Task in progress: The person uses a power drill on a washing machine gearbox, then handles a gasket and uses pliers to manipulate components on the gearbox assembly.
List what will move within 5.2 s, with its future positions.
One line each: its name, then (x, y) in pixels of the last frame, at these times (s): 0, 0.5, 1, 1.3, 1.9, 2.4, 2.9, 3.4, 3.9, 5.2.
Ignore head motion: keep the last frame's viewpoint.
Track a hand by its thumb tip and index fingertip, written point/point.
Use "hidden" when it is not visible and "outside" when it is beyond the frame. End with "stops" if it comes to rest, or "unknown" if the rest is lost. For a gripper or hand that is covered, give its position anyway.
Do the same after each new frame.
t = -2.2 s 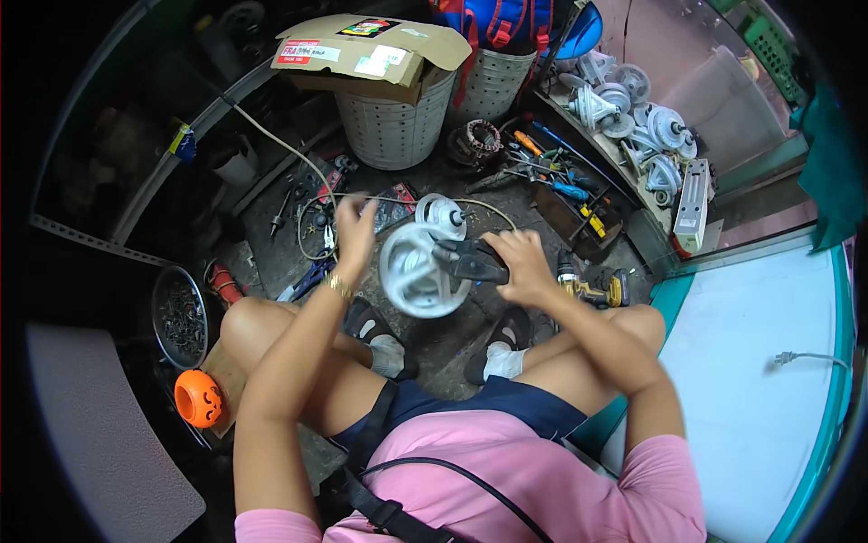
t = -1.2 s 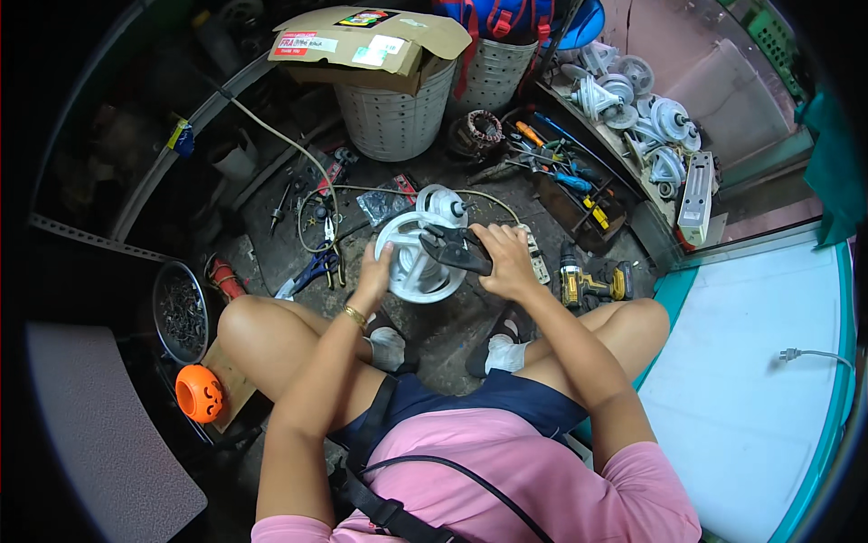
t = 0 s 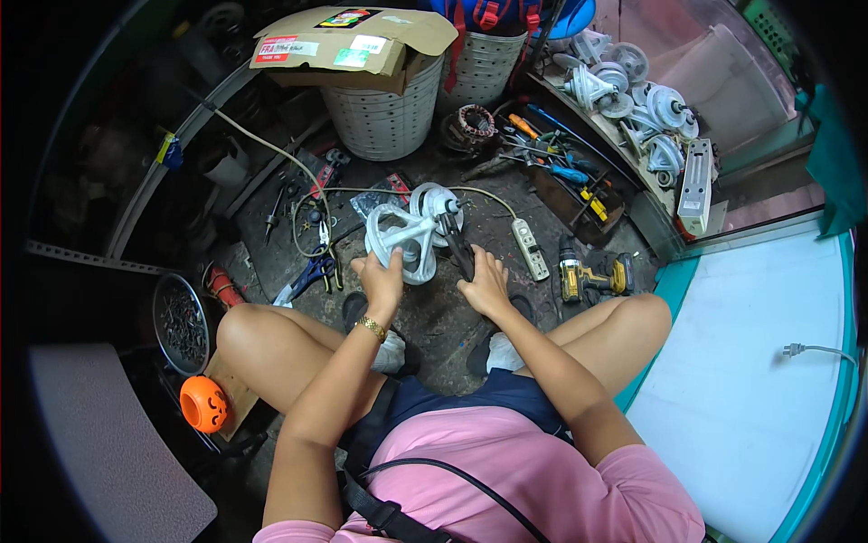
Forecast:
white spoked pulley wheel: (401, 243) (399, 255) (420, 258) (406, 277) (403, 270) (411, 277) (399, 283) (409, 280) (417, 282) (422, 287)
round white gearbox with shaft: (403, 254) (396, 263) (415, 265) (403, 283) (397, 276) (405, 282) (395, 291) (405, 288) (413, 289) (417, 292)
large dark pliers: (458, 250) (451, 255) (458, 258) (465, 283) (492, 260) (496, 275) stops
left hand: (398, 252)/(385, 249) (382, 251)/(378, 256) (393, 262)/(379, 253) (396, 249)/(399, 240) (388, 253)/(384, 247) (397, 268)/(389, 262) (387, 271)/(381, 266) (395, 269)/(389, 264) (398, 272)/(392, 267) (406, 276)/(402, 273)
right hand: (460, 284)/(476, 247) (471, 285)/(471, 242) (483, 279)/(478, 235) (497, 282)/(467, 251) (485, 285)/(508, 263) (444, 268)/(447, 273) (436, 272)/(441, 271) (437, 277)/(441, 275) (440, 274)/(442, 270) (452, 275)/(453, 272)

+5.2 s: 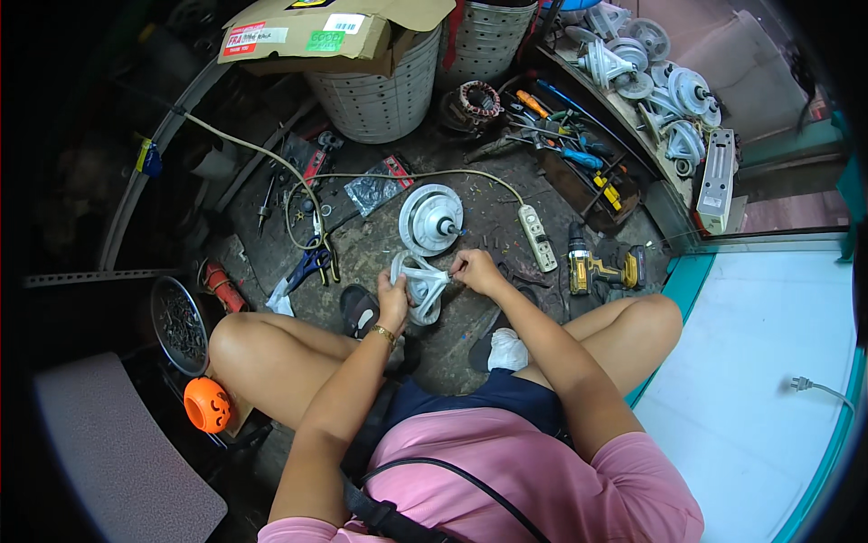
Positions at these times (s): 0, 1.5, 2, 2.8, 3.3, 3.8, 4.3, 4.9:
white spoked pulley wheel: (418, 285) (461, 286) (443, 270) (417, 281) (423, 269) (459, 256) (426, 266) (410, 279)
round white gearbox with shaft: (412, 291) outside (290, 529) (371, 412) (451, 262) (466, 198) (387, 257) (369, 311)
claw hammer: (492, 148) (492, 148) (492, 148) (492, 148) (492, 148) (516, 135) (510, 172) (444, 249)
left hand: (400, 275)/(396, 270) (414, 303)/(399, 264) (364, 286)/(370, 267) (378, 282)/(375, 258) (436, 271)/(411, 242) (446, 275)/(430, 254) (444, 270)/(427, 246) (432, 277)/(420, 257)
right hand: (448, 273)/(450, 269) (485, 246)/(451, 242) (489, 224)/(469, 230) (422, 260)/(425, 257) (488, 182)/(487, 181) (493, 132)/(496, 132) (502, 183)/(502, 183) (453, 257)/(462, 258)

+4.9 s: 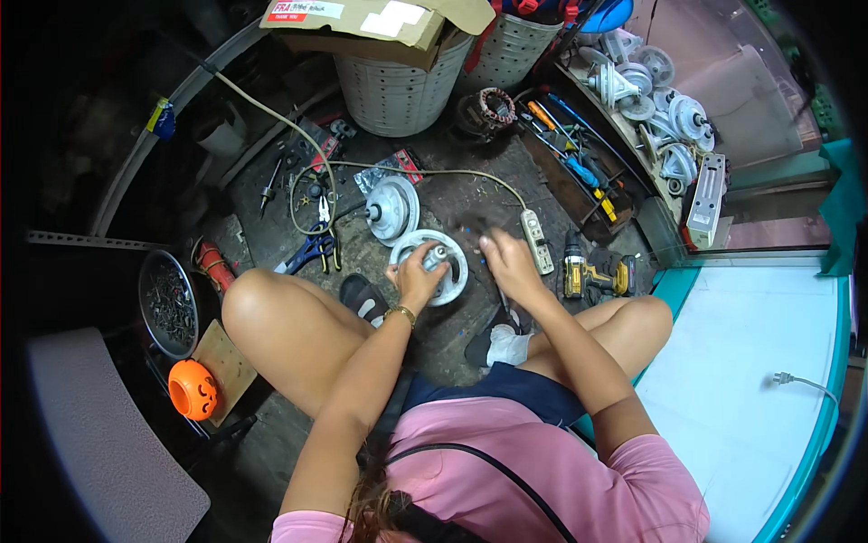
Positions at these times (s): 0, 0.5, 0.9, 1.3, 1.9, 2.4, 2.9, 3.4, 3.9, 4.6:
white spoked pulley wheel: (429, 266) (436, 265) (439, 256) (427, 193) (428, 190) (448, 184) stops
round white gearbox with shaft: (437, 276) (455, 271) (453, 253) (453, 253) (453, 253) (448, 194) (471, 68) (443, 253) (423, 317) (459, 326)
claw hammer: (479, 236) (480, 238) (526, 210) (506, 262) (515, 268) (515, 268) hidden hidden hidden hidden
left hand: (450, 266)/(440, 246) (454, 264)/(445, 245) (447, 244)/(433, 227) (402, 173)/(408, 176) (474, 196)/(459, 172) (420, 146)/(417, 131) (432, 213)/(431, 200) (436, 248)/(435, 240) (449, 291)/(443, 282) (440, 319)/(435, 314)
right hand: (483, 246)/(489, 249) (482, 247)/(488, 250) (521, 220)/(524, 219) (499, 267)/(509, 246) (450, 260)/(453, 242) (460, 243)/(465, 239) (485, 220)/(486, 229) (498, 251)/(497, 257) (499, 266)/(490, 266) (507, 271)/(509, 272)

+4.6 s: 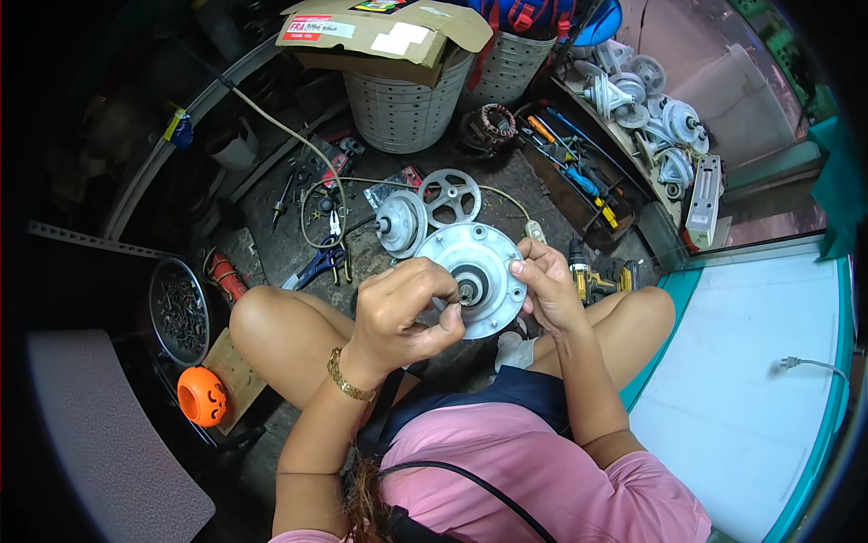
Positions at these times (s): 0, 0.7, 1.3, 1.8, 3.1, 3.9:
round white gearbox with shaft: (471, 281) (496, 306) (491, 303) (479, 307) (503, 211) (504, 219)
left hand: (450, 304)/(446, 297) (447, 309)/(449, 295) (443, 312)/(456, 300) (444, 312)/(460, 301) (402, 246)/(409, 266) (387, 241)/(392, 241)
right hand: (511, 264)/(512, 266) (509, 269)/(511, 270) (506, 272)/(511, 275) (503, 273)/(505, 275) (511, 230)/(515, 229) (506, 246)/(523, 232)

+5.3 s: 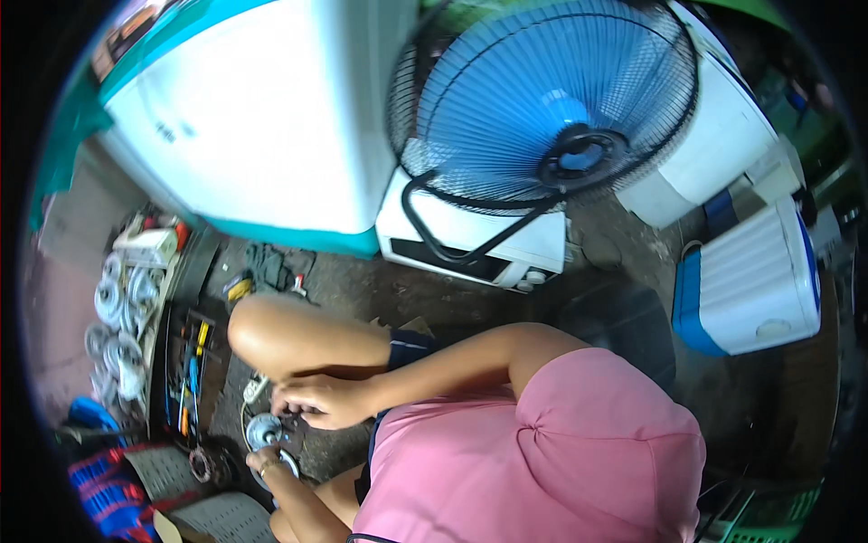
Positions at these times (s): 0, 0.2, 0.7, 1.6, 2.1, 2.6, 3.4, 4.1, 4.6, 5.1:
dirty beige gearbox with pulley: hidden hidden hidden hidden (597, 278) (543, 309) (539, 318) (560, 294) (579, 259) hidden
left hand: (244, 446)/(255, 436) (220, 443)/(235, 443) (198, 400)/(204, 395) (222, 437)/(225, 437) (221, 410)/(228, 409) (218, 411)/(226, 408) (228, 422)/(232, 419) (231, 420)/(234, 416) (229, 421)/(234, 417) (249, 465)/(249, 460)
right hand: (311, 418)/(285, 416) (398, 356)/(393, 357) (578, 249)/(586, 244) (585, 231)/(589, 226) (598, 241)/(597, 255) (558, 283)/(558, 287) (575, 280)/(556, 285) (562, 261)/(562, 268) (590, 237)/(591, 241) (551, 273)/(555, 272)

